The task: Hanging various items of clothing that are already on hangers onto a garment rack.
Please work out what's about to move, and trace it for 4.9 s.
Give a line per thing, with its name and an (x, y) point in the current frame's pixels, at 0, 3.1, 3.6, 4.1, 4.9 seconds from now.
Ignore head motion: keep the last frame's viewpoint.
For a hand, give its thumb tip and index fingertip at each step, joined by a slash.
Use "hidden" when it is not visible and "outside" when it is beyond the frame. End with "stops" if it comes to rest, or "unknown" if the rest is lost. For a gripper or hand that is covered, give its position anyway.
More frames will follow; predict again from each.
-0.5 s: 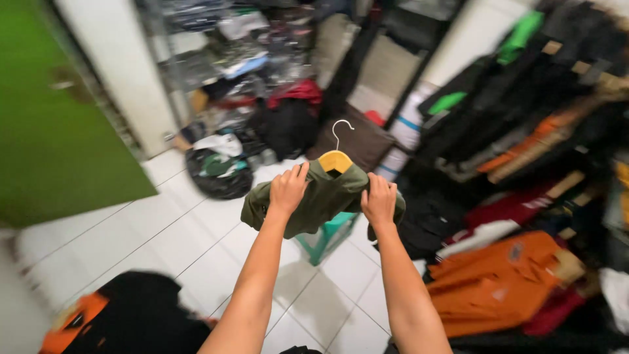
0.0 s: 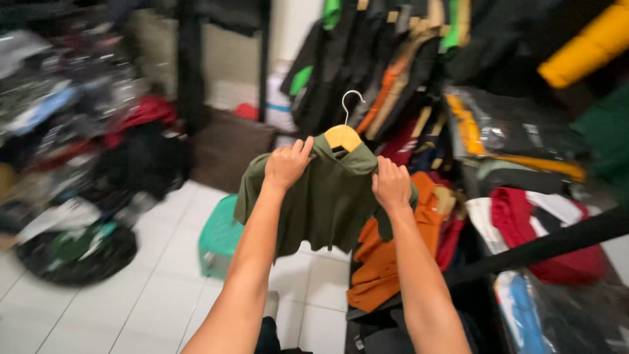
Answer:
olive green shirt on wooden hanger: (329, 197) hidden hidden outside hidden

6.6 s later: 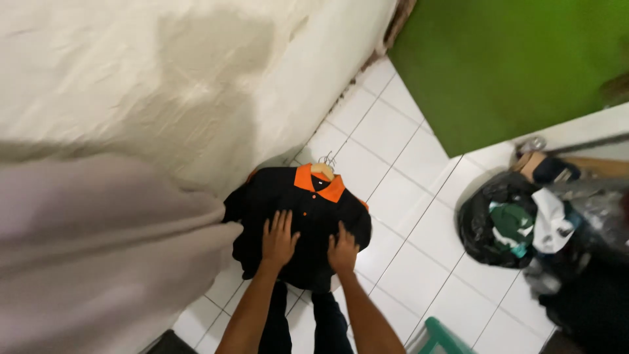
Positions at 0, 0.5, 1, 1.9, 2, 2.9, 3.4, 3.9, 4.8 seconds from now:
black polo shirt with orange collar on wooden hanger: (305, 228) (307, 231) (311, 229) (312, 241) (320, 250) outside outside outside outside
left hand: (299, 236)/(289, 213) (301, 190)/(297, 166) (299, 192)/(298, 168) (305, 205)/(300, 196) (314, 214)/(311, 202) (401, 335)/(403, 322) outside outside outside
right hand: (331, 236)/(341, 220) (347, 208)/(357, 190) (356, 212)/(361, 199) (372, 195)/(377, 189) (387, 185)/(376, 182) (519, 353)/(489, 334) outside outside outside

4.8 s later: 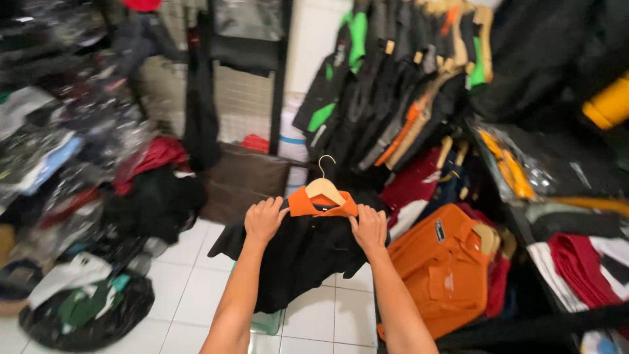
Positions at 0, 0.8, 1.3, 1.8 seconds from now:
black polo shirt with orange collar on wooden hanger: (305, 251) (435, 192) outside outside
left hand: (288, 210)/(277, 203) (437, 141)/(431, 127) outside outside
right hand: (350, 216)/(358, 210) (501, 169)/(519, 169) outside outside

